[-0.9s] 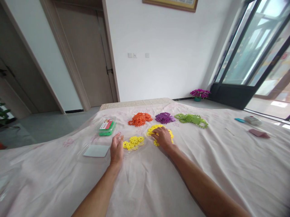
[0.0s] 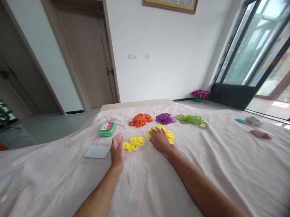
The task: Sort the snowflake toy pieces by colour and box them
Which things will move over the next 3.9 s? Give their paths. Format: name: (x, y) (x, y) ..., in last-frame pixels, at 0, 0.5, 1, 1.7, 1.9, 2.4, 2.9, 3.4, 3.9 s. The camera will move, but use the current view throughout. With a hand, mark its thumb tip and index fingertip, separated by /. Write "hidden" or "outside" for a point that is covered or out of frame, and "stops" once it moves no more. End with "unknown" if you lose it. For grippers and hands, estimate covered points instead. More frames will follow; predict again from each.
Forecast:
right hand: (150, 138)/(149, 133) (149, 138)/(147, 135) (153, 129)/(151, 130) (168, 126)/(166, 125) (167, 129)/(165, 128) (154, 139)/(153, 131) (155, 133)/(154, 134) (156, 127)/(153, 129) (156, 134)/(156, 132)

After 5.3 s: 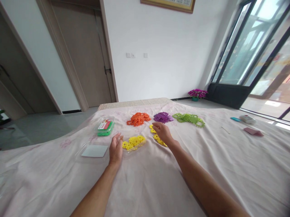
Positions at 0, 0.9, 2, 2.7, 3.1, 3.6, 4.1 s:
bunch of yellow snowflake pieces: hidden hidden hidden (165, 136) (165, 134) (161, 127) hidden
right hand: (154, 127)/(152, 125) (165, 131)/(164, 133) (154, 127)/(156, 128) (165, 137)/(167, 133) (165, 138)/(165, 134) (161, 128)/(161, 127) (154, 130)/(153, 128)

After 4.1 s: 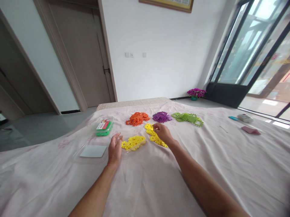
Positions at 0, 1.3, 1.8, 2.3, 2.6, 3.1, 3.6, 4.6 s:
bunch of yellow snowflake pieces: hidden hidden (152, 132) (153, 128) (145, 128) hidden hidden hidden
bunch of yellow snowflake pieces: hidden hidden hidden hidden hidden (150, 134) (151, 133) (146, 128)
right hand: (153, 130)/(152, 128) (152, 130)/(152, 133) (153, 130)/(151, 130) (156, 127)/(154, 127) (148, 126)/(146, 127) (150, 136)/(150, 133) (151, 134)/(150, 131) (148, 126)/(148, 126)

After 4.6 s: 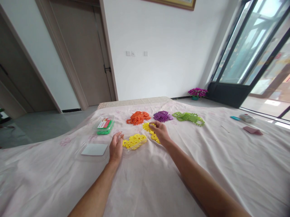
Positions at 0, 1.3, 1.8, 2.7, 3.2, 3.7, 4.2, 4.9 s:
bunch of yellow snowflake pieces: hidden hidden hidden (157, 129) (152, 125) hidden hidden hidden
bunch of yellow snowflake pieces: hidden hidden hidden hidden hidden hidden (151, 134) (144, 130)
right hand: (149, 125)/(149, 125) (154, 125)/(152, 129) (160, 127)/(158, 125) (159, 130)/(158, 127) (152, 124)/(153, 124) (152, 137)/(150, 130) (152, 135)/(152, 136) (146, 127)/(148, 134)

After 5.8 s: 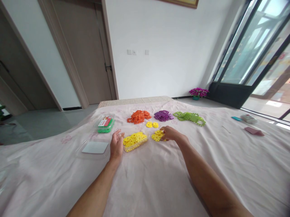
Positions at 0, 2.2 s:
right hand: (162, 141)/(159, 131) (152, 133)/(150, 132)

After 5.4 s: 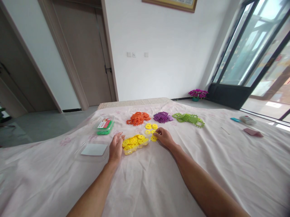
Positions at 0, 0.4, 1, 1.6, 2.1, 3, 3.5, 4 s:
yellow snowflake piece: (155, 126) (155, 126) (155, 126) (155, 126) (155, 126) (155, 126) (153, 132) (154, 130)
right hand: (155, 134)/(156, 133) (154, 128)/(154, 129) (155, 132)/(154, 130) (154, 132)/(153, 131) (156, 138)/(155, 135) (154, 131)/(155, 124) (155, 130)/(154, 128) (155, 132)/(156, 129)

